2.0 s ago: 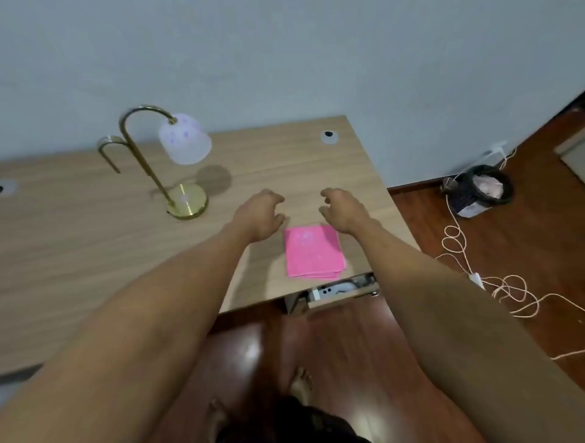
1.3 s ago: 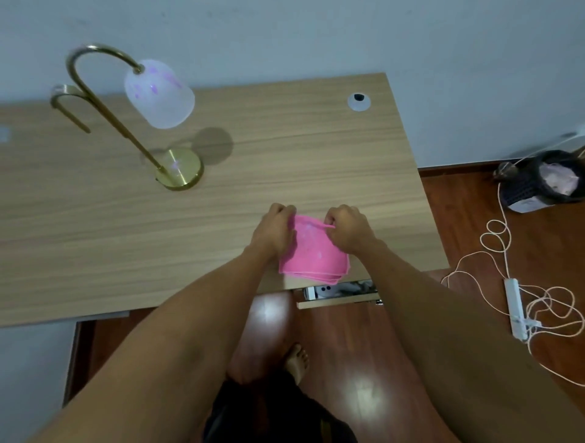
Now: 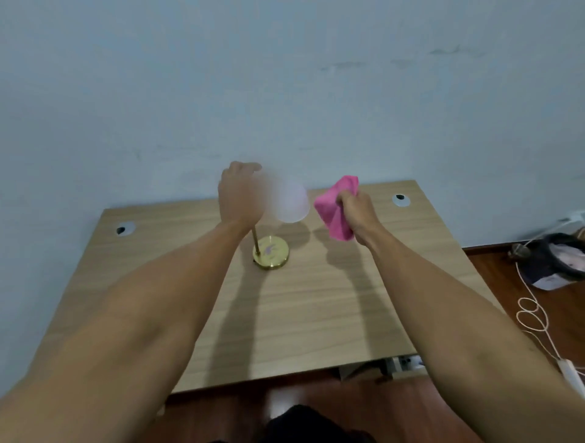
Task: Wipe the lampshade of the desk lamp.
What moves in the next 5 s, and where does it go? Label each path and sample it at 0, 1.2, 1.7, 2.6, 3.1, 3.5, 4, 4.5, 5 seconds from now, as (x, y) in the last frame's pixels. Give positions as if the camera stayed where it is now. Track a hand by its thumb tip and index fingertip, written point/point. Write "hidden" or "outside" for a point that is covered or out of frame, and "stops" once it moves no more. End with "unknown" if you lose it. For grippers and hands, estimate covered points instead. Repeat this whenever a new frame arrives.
pink cloth: (335, 208) (285, 187) (299, 192) (297, 195) (291, 202) (289, 202) (286, 200) (291, 215) (313, 214)
left hand: (261, 175)/(260, 171) (249, 189)/(249, 192) (250, 190)/(243, 203) (253, 193)/(243, 207) (251, 192)/(242, 206) (250, 191)/(241, 204) (249, 190)/(244, 203) (249, 190)/(245, 202) (248, 187)/(247, 196)
right hand: (340, 199)/(336, 202) (295, 205)/(293, 186) (301, 200)/(294, 180) (282, 210)/(292, 189) (286, 231)/(293, 206) (286, 228)/(295, 205) (281, 228)/(281, 200) (285, 239)/(281, 216) (325, 194)/(324, 190)

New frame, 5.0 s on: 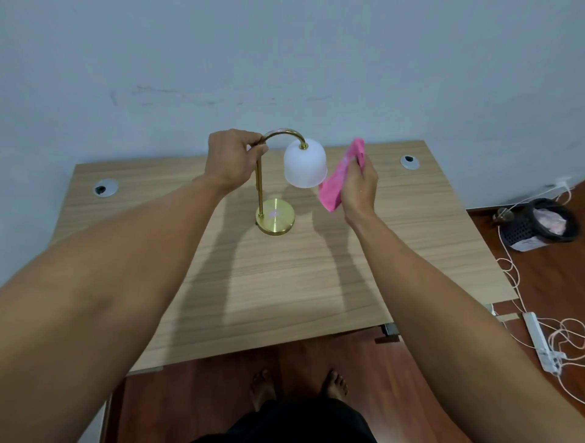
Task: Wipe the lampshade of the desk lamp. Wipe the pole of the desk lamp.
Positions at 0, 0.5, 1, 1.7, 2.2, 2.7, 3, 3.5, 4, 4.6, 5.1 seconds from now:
pink cloth: (339, 178) (327, 155) (304, 141) (316, 158) (313, 170) (307, 161) (311, 155) (314, 148) (291, 139) (258, 131) (262, 134)
brass desk lamp with white shade: (260, 175) (261, 165) (263, 162) (262, 165) (261, 167) (257, 167) (251, 168) (247, 174) (244, 177) stops
left hand: (263, 143)/(260, 154) (261, 133)/(261, 139) (258, 129)/(262, 127) (257, 127)/(260, 127) (255, 125)/(260, 128) (255, 125)/(261, 129) (255, 136)/(254, 143) (253, 146)/(248, 149) (254, 151)/(247, 152) (250, 160)/(243, 154) (248, 159)/(239, 156)
right hand: (350, 155)/(346, 149) (324, 161)/(314, 146) (310, 140)/(291, 148) (322, 146)/(302, 160) (315, 179)/(297, 175) (296, 181)/(301, 157) (319, 151)/(297, 145) (321, 144)/(297, 137) (269, 140)/(260, 128) (258, 137)/(246, 134) (265, 143)/(253, 124)

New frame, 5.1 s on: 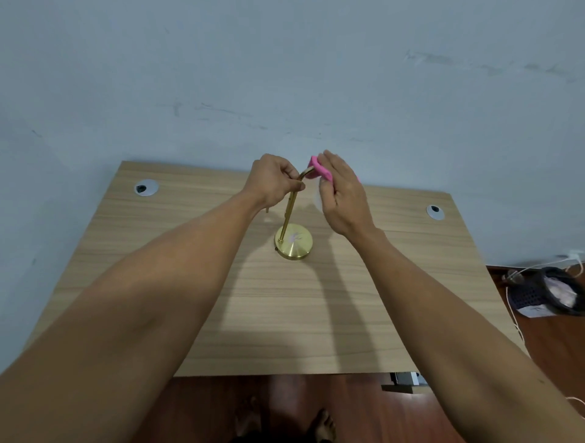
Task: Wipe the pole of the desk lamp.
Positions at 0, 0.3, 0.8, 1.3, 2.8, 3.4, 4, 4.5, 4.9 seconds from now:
pink cloth: (323, 170) (335, 173) (335, 179) (340, 170) (331, 174) (322, 171) (316, 189) (316, 198) (324, 153)
left hand: (301, 189)/(293, 184) (302, 189)/(294, 186) (300, 190)/(295, 185) (300, 191)/(295, 185) (297, 190)/(294, 187) (300, 193)/(298, 190) (299, 193)/(297, 192) (304, 190)/(301, 190) (309, 199)/(300, 194)
right hand: (325, 179)/(315, 160) (315, 191)/(311, 163) (315, 199)/(312, 169) (321, 193)/(322, 164) (314, 176)/(312, 168) (316, 175)/(301, 187) (324, 174)/(309, 186) (326, 183)/(322, 204) (326, 158)/(311, 159)

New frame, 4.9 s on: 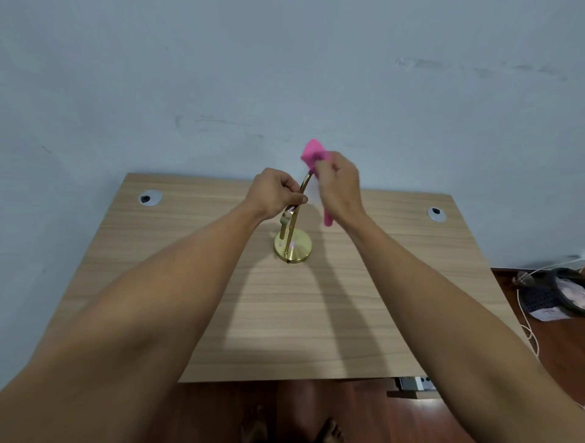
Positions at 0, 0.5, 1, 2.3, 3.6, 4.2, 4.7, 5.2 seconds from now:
pink cloth: (316, 159) (317, 198) (327, 175) (308, 194) (306, 173) (354, 179) (317, 185) (288, 187)
brass desk lamp with white shade: (295, 212) (295, 213) (288, 205) (288, 208) (290, 207) (290, 206) (287, 208) (282, 210)
left hand: (305, 204)/(296, 199) (301, 202)/(292, 200) (297, 196)/(293, 191) (296, 197)/(292, 190) (298, 182)/(294, 180) (270, 218)/(256, 192) (270, 222)/(264, 216) (271, 221)/(267, 217)
right hand: (319, 164)/(304, 165) (316, 185)/(303, 180) (338, 157)/(329, 159) (317, 178)/(302, 178) (312, 177)/(294, 171) (375, 170)/(372, 163) (333, 160)/(318, 156) (289, 195)/(278, 186)

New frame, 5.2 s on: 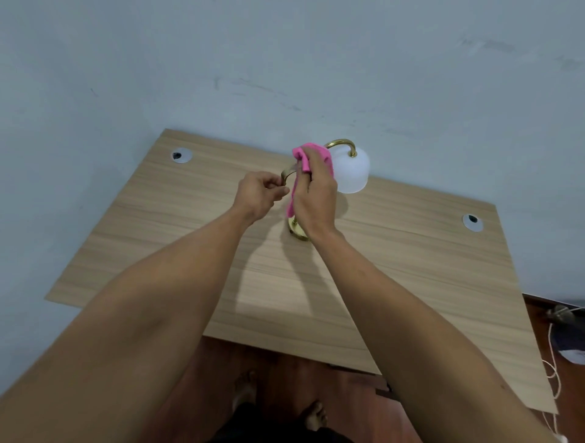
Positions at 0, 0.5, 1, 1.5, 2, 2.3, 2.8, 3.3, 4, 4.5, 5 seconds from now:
pink cloth: (307, 160) (317, 174) (305, 171) (311, 180) (304, 182) (298, 207) (287, 216) (284, 175) (298, 221) (324, 238) (324, 268)
left hand: (286, 193)/(283, 189) (282, 196)/(285, 191) (275, 195)/(285, 186) (286, 190)/(282, 187) (279, 190)/(282, 187) (282, 194)/(280, 188) (280, 193)/(280, 187) (279, 189)/(283, 182) (273, 205)/(277, 205) (310, 218)/(311, 218) (308, 246)/(309, 248)
right hand: (308, 169)/(297, 157) (295, 187)/(287, 176) (292, 193)/(283, 173) (327, 168)/(322, 151) (296, 211)/(286, 189) (318, 194)/(313, 178) (294, 213)/(290, 215) (304, 165)/(297, 152) (320, 202)/(312, 194) (347, 220)/(334, 210) (340, 269)/(331, 258)

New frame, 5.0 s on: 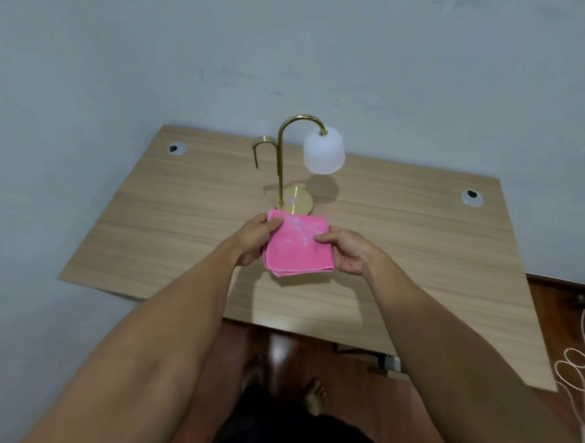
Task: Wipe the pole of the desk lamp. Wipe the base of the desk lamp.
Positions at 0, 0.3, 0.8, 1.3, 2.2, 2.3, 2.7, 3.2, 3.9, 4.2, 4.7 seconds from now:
pink cloth: (299, 243) (300, 237) (300, 226) (322, 206) (295, 191) (294, 192) (297, 193) (298, 204) (311, 188) (295, 202) (286, 212)
left hand: (282, 222)/(286, 225) (278, 235)/(285, 222) (280, 218)/(284, 221) (277, 192)/(269, 184) (281, 167)/(277, 167) stops
right hand: (313, 243)/(305, 233) (317, 240)/(308, 225) (324, 205)/(314, 214) (328, 196)/(324, 195) (298, 193)/(287, 192) (299, 196)/(286, 194) (295, 198)/(286, 195) (294, 210)/(290, 203) (315, 196)/(305, 196) (299, 212)/(296, 207) (295, 215)/(295, 215)

